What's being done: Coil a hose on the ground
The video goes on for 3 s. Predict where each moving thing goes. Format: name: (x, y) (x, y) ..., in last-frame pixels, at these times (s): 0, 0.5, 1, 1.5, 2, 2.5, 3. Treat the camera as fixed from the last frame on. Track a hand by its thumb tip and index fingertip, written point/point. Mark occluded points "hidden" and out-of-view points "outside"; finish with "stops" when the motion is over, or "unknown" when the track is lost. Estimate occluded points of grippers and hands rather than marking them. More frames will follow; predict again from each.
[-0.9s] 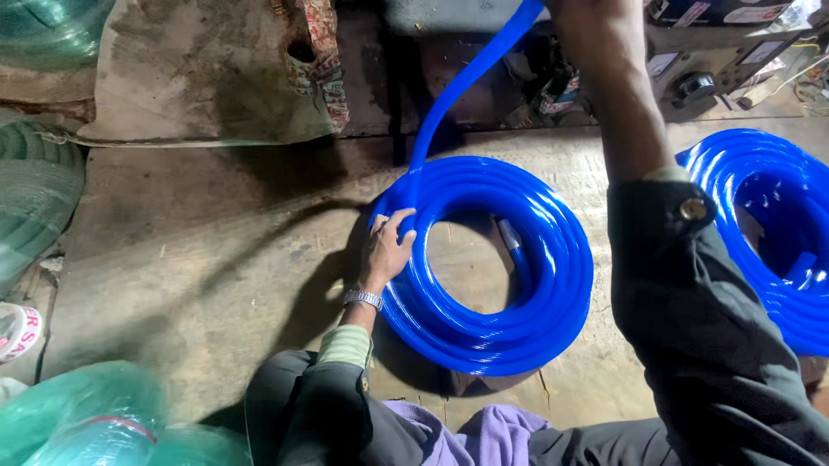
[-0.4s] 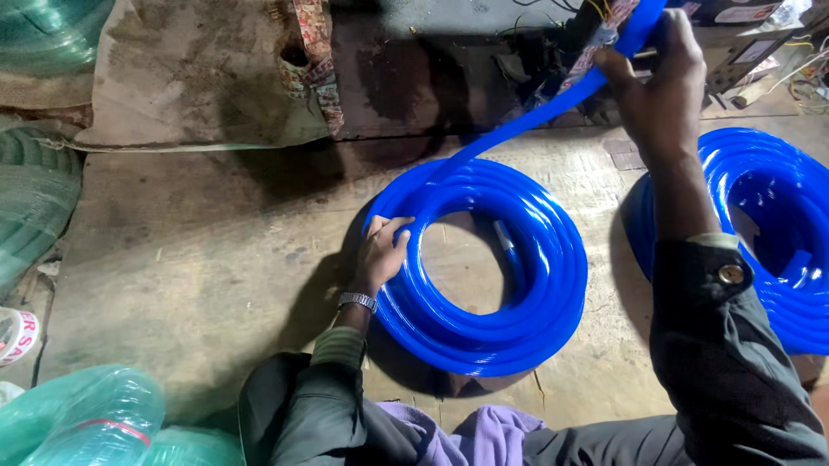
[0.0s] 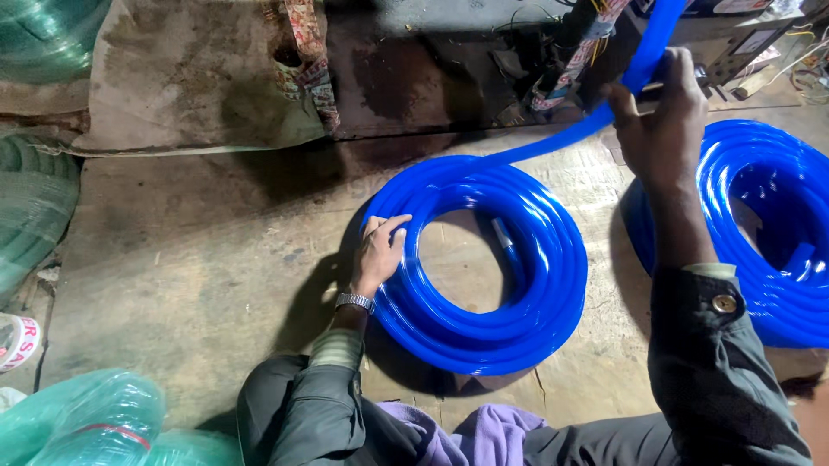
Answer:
right hand: (610, 86)/(642, 78) (585, 123)/(605, 112) (584, 142)/(616, 127) (604, 163)/(632, 151) (591, 177)/(612, 166) (579, 195)/(601, 183) (589, 215)/(608, 205)

